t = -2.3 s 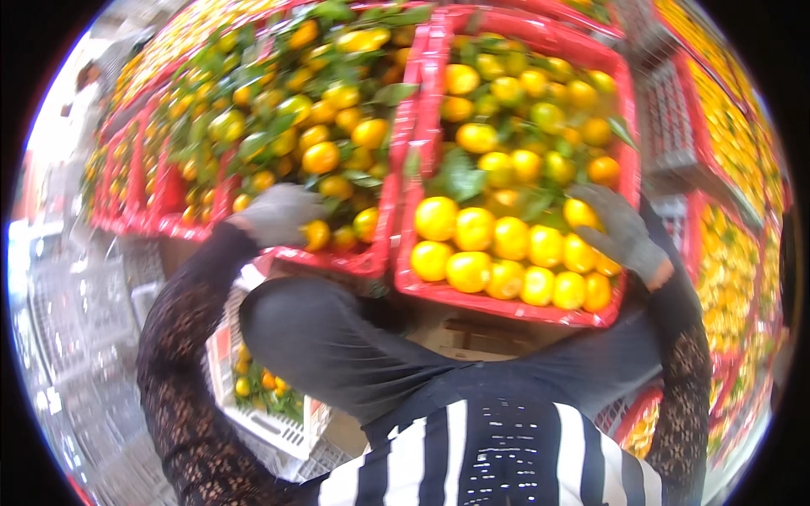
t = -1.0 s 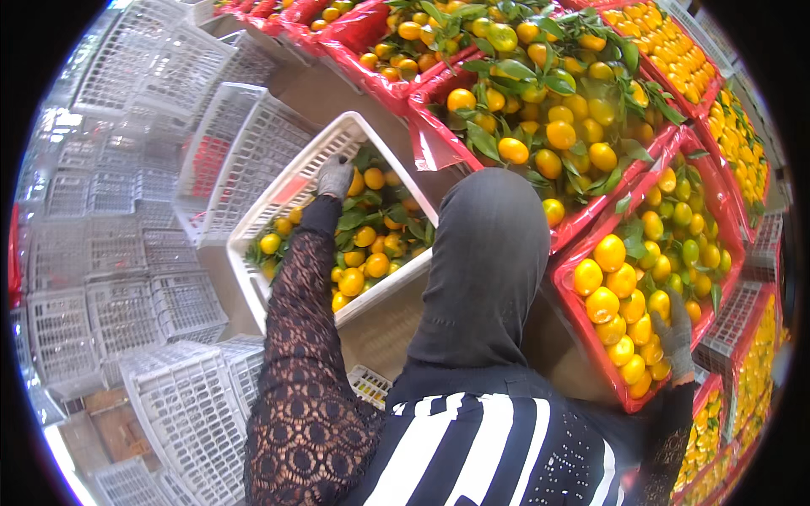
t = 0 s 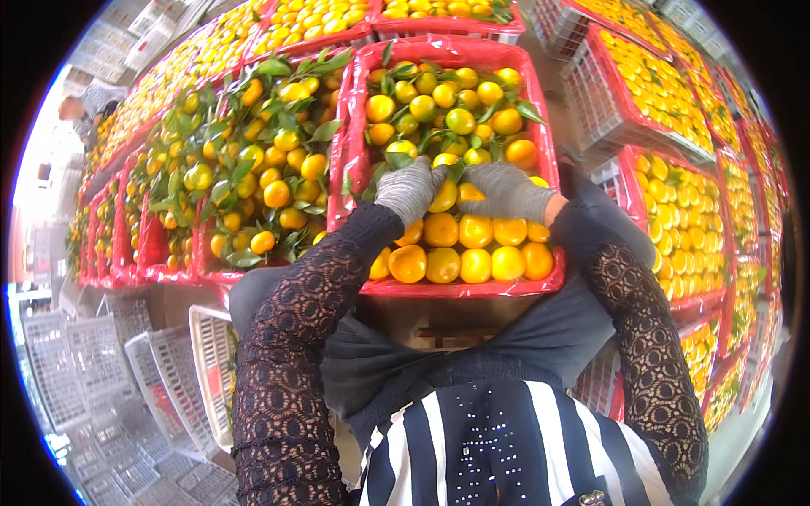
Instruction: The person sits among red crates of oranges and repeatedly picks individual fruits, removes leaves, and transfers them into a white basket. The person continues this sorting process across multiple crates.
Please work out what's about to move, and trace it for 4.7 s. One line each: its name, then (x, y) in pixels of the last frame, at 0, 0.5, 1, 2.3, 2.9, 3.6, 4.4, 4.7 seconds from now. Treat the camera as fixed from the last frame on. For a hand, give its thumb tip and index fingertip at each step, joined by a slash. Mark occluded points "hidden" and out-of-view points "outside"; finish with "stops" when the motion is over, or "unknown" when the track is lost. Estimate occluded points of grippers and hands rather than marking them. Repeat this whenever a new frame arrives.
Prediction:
orange: (442, 195) (403, 197) stops
left hand: (443, 172)/(422, 174) (309, 203)/(302, 187) (223, 327)/(228, 316) (243, 325)/(239, 324) (281, 367)/(266, 357) (264, 365)/(275, 353) (390, 160)/(385, 153) (394, 162)/(395, 148)
right hand: (468, 206)/(466, 177) (476, 187)/(465, 163) (468, 195)/(454, 160) (441, 182)/(427, 155) (430, 188)/(414, 163) (420, 195)/(404, 168) (404, 205)/(402, 176) (407, 205)/(407, 177)

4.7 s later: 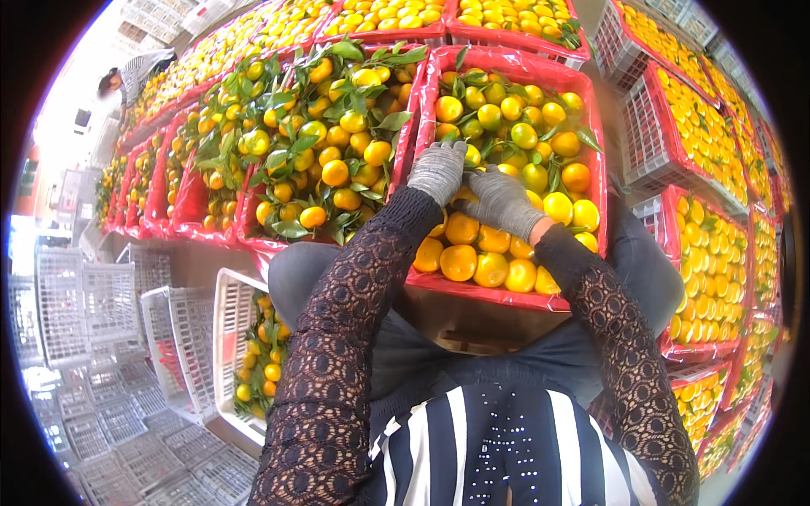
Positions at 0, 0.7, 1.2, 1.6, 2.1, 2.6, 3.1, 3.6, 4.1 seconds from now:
orange with leaves: hidden hidden hidden hidden (254, 272) (585, 212) (578, 191) (578, 186) (589, 155)
orange: hidden hidden hidden hidden hidden (242, 266) (535, 161) (538, 173) (534, 177)
left hand: (454, 163)/(456, 150) (453, 172)/(454, 166) (305, 328)/(304, 319) (320, 332)/(304, 307) (324, 355)/(323, 347) (237, 276)/(240, 243) (551, 142)/(545, 146) (556, 167)/(540, 161) (544, 157)/(537, 146)
right hand: (461, 206)/(464, 180) (466, 205)/(475, 166) (448, 196)/(439, 162) (371, 170)/(338, 146) (258, 280)/(241, 245) (577, 194)/(574, 163) (570, 179)/(571, 168) (577, 191)/(573, 170) (597, 145)/(592, 138)

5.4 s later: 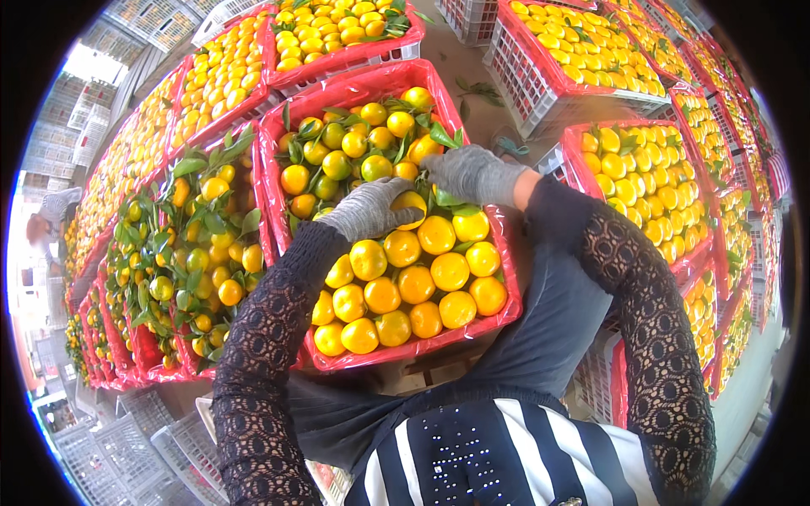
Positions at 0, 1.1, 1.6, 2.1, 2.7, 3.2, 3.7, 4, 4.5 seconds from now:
orange: hidden hidden hidden (183, 321) (278, 251) (339, 214) (356, 220) (355, 227) (354, 227)
left hand: (415, 216)/(407, 187) (214, 400)/(218, 397) (276, 421)/(274, 419) (192, 342)/(178, 320) (365, 224)/(362, 209) (341, 210)/(343, 196) (357, 225)/(354, 208) (358, 180)/(375, 158) (335, 207)/(345, 184)
right hand: (430, 194)/(436, 181) (455, 175)/(439, 160) (457, 194)/(436, 173) (423, 211)/(409, 191) (404, 219)/(384, 191) (403, 222)/(376, 197) (366, 233)/(355, 204) (371, 235)/(349, 211) (368, 236)/(350, 211)

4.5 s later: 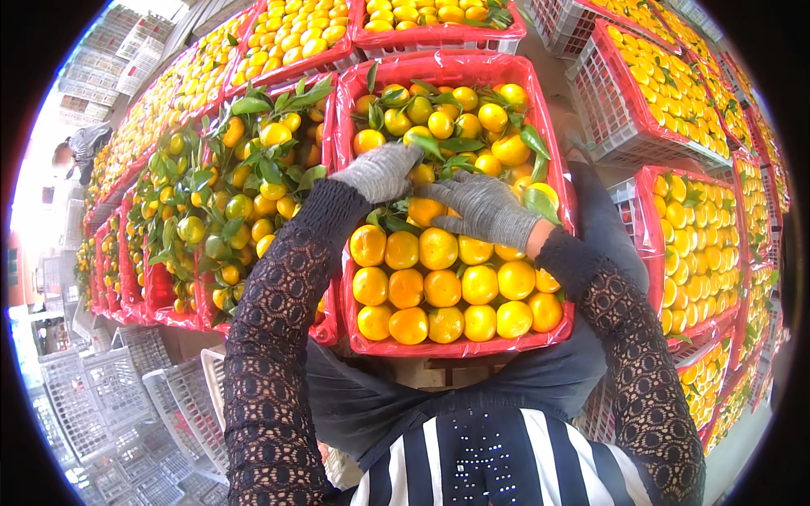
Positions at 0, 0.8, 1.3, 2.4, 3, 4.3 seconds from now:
left hand: (404, 183)/(419, 162) (223, 354)/(223, 357) (307, 400)/(285, 384) (387, 205)/(378, 182) (400, 224)/(391, 188) (202, 352)/(192, 321)
right hand: (437, 222)/(423, 192) (459, 192)/(441, 169) (459, 203)/(437, 175) (428, 216)/(424, 189) (400, 211)/(390, 176) (398, 218)/(386, 189)

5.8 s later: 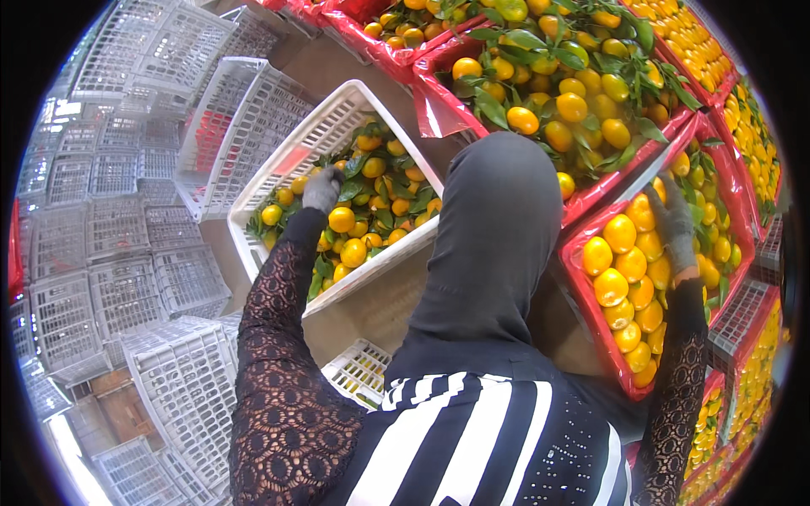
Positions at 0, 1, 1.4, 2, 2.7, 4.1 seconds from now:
orange with leaves: hidden (450, 122) (734, 269) (707, 289) hidden hidden
orange: hidden hidden (366, 162) (705, 260) hidden (700, 269)
left hand: (337, 179)/(344, 172) (382, 155)/(383, 144) (365, 154)/(367, 149) (712, 263)/(706, 244) (660, 166)/(648, 149) (698, 237)/(686, 221)
right hand: (649, 189)/(660, 172) (462, 148)/(435, 88) (719, 264)/(739, 250) (700, 289)/(712, 278) (703, 283)/(710, 262) (693, 267)/(703, 256)

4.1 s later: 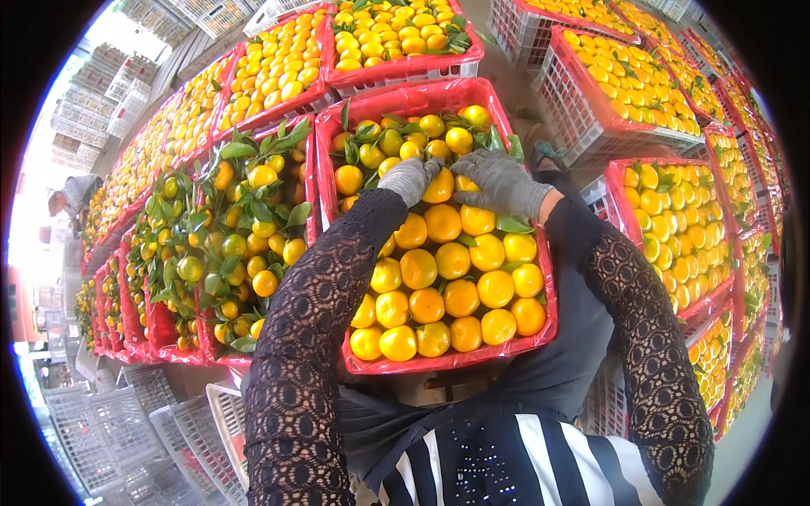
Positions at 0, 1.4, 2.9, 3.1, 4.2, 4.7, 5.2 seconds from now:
orange: hidden (223, 395) (403, 194) (403, 194) (403, 194) hidden hidden
orange: hidden hidden hidden hidden (374, 199) (342, 235) hidden
left hand: (437, 172)/(420, 178) (218, 401)/(223, 385) (272, 380)/(275, 382) (284, 368)/(278, 368) (375, 217)/(377, 183) (336, 233)/(345, 196) (170, 316)/(172, 314)
right hand: (458, 199)/(458, 172) (461, 185)/(436, 163) (444, 170)/(426, 150) (444, 164)/(430, 147) (401, 209)/(393, 185) (399, 214)/(390, 190) (420, 189)/(402, 172)

